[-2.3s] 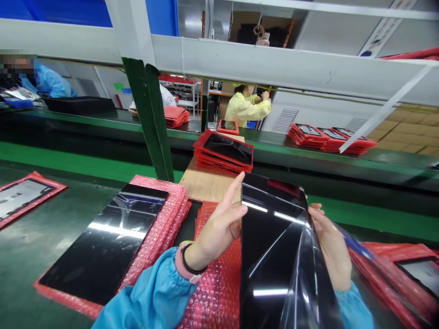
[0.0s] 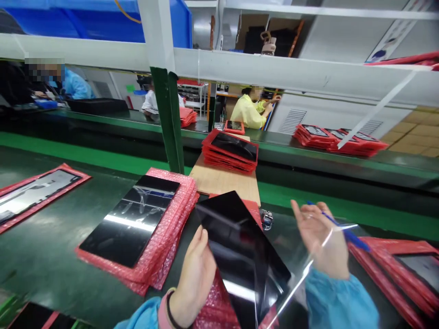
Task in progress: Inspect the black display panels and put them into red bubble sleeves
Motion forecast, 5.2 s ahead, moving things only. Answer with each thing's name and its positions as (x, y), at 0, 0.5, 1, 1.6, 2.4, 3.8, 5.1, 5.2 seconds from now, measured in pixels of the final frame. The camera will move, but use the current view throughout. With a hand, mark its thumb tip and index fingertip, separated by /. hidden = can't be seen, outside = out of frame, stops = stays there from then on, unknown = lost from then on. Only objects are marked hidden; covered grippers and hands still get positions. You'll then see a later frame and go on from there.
blue pen: hidden (290, 231) (308, 255) outside outside (323, 317) (317, 321) (318, 323)
black display panel: (241, 256) (240, 269) stops
clear protective film: (274, 265) (256, 302) (240, 285) (248, 286) (249, 277) (244, 278) (242, 270) (241, 270)
left hand: (208, 227)/(209, 220) (208, 281)/(214, 286) (208, 256)/(205, 249) (204, 250)/(204, 247) (199, 251)/(200, 250) (194, 265)/(192, 268) stops

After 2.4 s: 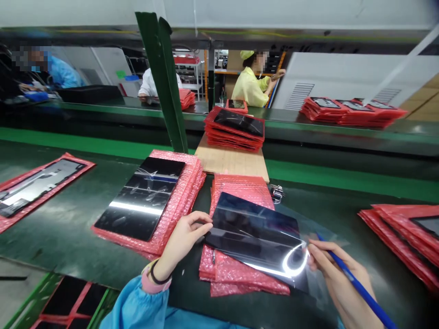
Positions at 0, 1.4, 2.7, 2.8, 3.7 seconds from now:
blue pen: (357, 285) (341, 276) (334, 280) (335, 281) (324, 269)
clear protective film: (264, 245) (258, 246) (255, 240) stops
left hand: (212, 224)/(212, 223) (208, 237)/(206, 240) (209, 237)/(204, 239) (209, 237)/(203, 240) (209, 236)/(206, 226)
right hand: (307, 247)/(309, 244) (301, 247)/(302, 244) (301, 246)/(303, 247) (301, 246)/(302, 247) (297, 247)/(309, 235)

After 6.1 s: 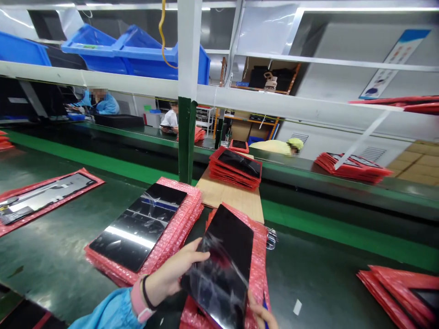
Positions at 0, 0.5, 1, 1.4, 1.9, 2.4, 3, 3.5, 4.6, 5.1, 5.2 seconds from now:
blue pen: hidden (282, 256) (289, 260) (301, 306) (282, 307) (293, 298) (327, 310) (355, 266) hidden hidden hidden
black display panel: (221, 265) (152, 232) (150, 229) (148, 227) (144, 223) stops
clear protective film: (221, 267) (152, 232) (149, 229) (148, 227) (144, 223) stops
red bubble sleeve: (255, 265) (190, 253) (176, 251) (164, 249) (175, 229) stops
black display panel: hidden (234, 272) (234, 272) (234, 272) (234, 272) (234, 272) (241, 252) (262, 221) (272, 207) (266, 201) (265, 199)
clear protective film: hidden hidden hidden hidden hidden hidden hidden hidden (281, 214) (290, 194) (271, 182)
left hand: (214, 257)/(216, 244) (140, 222)/(145, 203) unknown

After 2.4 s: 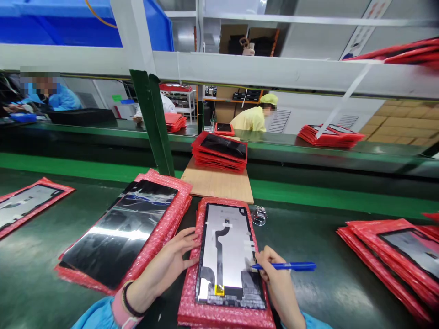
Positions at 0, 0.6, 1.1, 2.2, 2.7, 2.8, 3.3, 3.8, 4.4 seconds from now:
blue pen: (283, 267) (313, 272) (338, 232) hidden hidden hidden (311, 218) (279, 215) (294, 217)
black display panel: (228, 254) (232, 235) (248, 203) (257, 187) (250, 182) (249, 181) (243, 175) (216, 164) (226, 169)
clear protective film: hidden hidden hidden (265, 193) (272, 172) (253, 161) (216, 154) (216, 154) (204, 151)
left hand: (194, 242)/(197, 229) (227, 227)/(224, 212) (235, 184)/(234, 171) (238, 192)/(254, 190) (231, 179)/(235, 186) (218, 168)/(221, 176) (191, 162)/(194, 159) (188, 182)/(187, 182) (172, 162)/(175, 158)
right hand: (255, 252)/(266, 270) (292, 241)/(272, 246) (280, 205)/(279, 198) unknown

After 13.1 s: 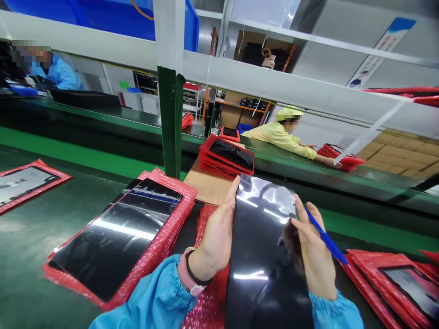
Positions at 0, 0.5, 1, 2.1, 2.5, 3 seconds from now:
blue pen: (292, 247) (271, 247) (255, 250) (250, 251) (292, 265) (281, 258)
black display panel: (266, 256) (230, 270) (219, 270) (220, 260) (191, 266) hidden
clear protective film: (269, 251) (230, 270) (219, 270) (220, 260) (191, 266) hidden
red bubble sleeve: (209, 283) (209, 283) (233, 224) (260, 238) outside hidden
left hand: (235, 199)/(237, 178) (196, 256)/(193, 235) (203, 262)/(202, 249) (224, 257)/(227, 244) (185, 245)/(195, 222) unknown

